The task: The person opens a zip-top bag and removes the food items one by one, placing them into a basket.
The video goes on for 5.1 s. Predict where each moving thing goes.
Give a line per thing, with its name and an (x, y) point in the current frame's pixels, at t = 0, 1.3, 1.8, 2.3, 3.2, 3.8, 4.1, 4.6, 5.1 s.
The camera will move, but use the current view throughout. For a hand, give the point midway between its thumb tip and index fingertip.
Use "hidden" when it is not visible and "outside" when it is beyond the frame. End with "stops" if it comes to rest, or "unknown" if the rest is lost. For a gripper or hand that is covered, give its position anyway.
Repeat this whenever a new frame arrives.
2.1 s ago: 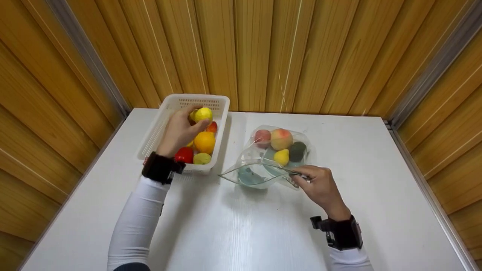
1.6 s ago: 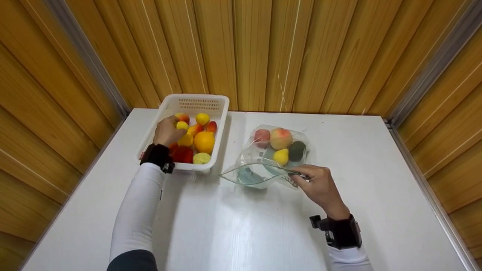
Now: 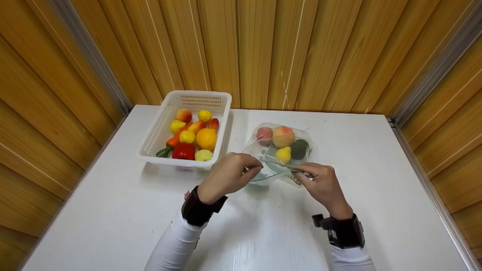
yellow lemon: (284, 154) hidden hidden hidden (285, 169) (278, 174) (272, 171) (248, 149) (205, 137)
left hand: (266, 171) (286, 157) (291, 159) (298, 154) (293, 169) (287, 181) (283, 177) (257, 150) (211, 136)

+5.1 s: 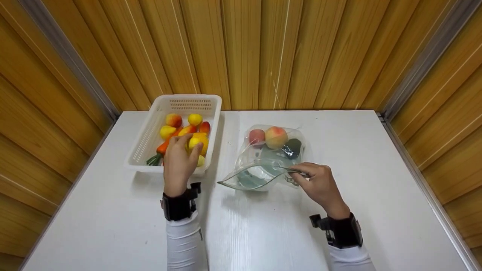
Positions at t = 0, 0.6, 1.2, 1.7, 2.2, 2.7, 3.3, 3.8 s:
yellow lemon: (196, 144) (191, 150) stops
left hand: (201, 141) (192, 147) (214, 140) (265, 169) (276, 172) (287, 153) (291, 145) (290, 141)

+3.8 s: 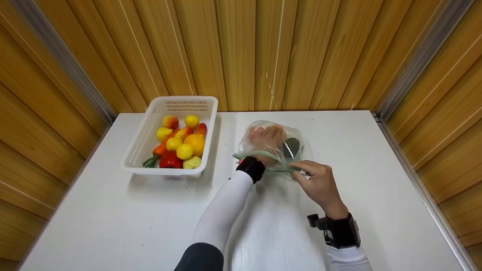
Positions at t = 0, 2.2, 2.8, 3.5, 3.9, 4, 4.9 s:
large yellow-pink peach: (275, 134) (274, 156) (265, 156) (264, 176) (250, 181) (245, 180) (178, 132)
left hand: (286, 142) (282, 163) (271, 150) (270, 169) (260, 170) (255, 169) (185, 126)
right hand: (295, 171) (301, 165) stops

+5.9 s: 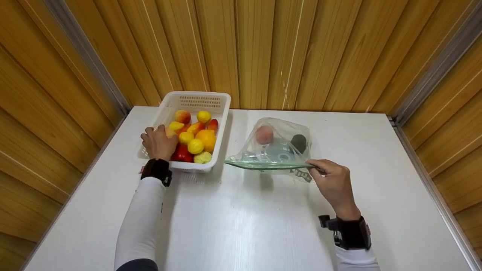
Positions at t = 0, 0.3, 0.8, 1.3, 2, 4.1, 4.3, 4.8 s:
dark green avocado: (298, 143) (298, 143) (298, 143) (298, 143) (298, 143) hidden hidden (282, 150)
left hand: (173, 133) (171, 131) (190, 133) (255, 176) (274, 165) (291, 153) (291, 154) (289, 159)

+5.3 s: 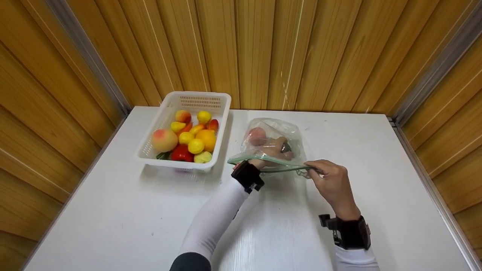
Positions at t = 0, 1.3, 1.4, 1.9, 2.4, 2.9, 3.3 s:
dark green avocado: (285, 149) (275, 167) (275, 168) (270, 175) (254, 161) (222, 127) (214, 112)
left hand: (295, 153) (284, 169) (284, 172) (281, 177) (261, 159) (228, 125) (222, 111)

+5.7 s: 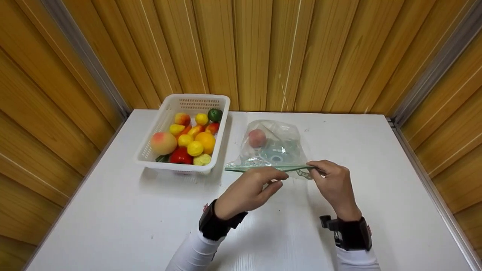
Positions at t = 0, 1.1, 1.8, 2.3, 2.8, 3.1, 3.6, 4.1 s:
small pinkish-red apple: (257, 139) (257, 139) (257, 139) (257, 139) (257, 139) (263, 137) (264, 143) (270, 151)
left hand: (289, 183) (276, 156) (276, 160) (274, 150) (275, 139) (278, 139) (279, 147) (282, 157)
right hand: (313, 168) (309, 173) stops

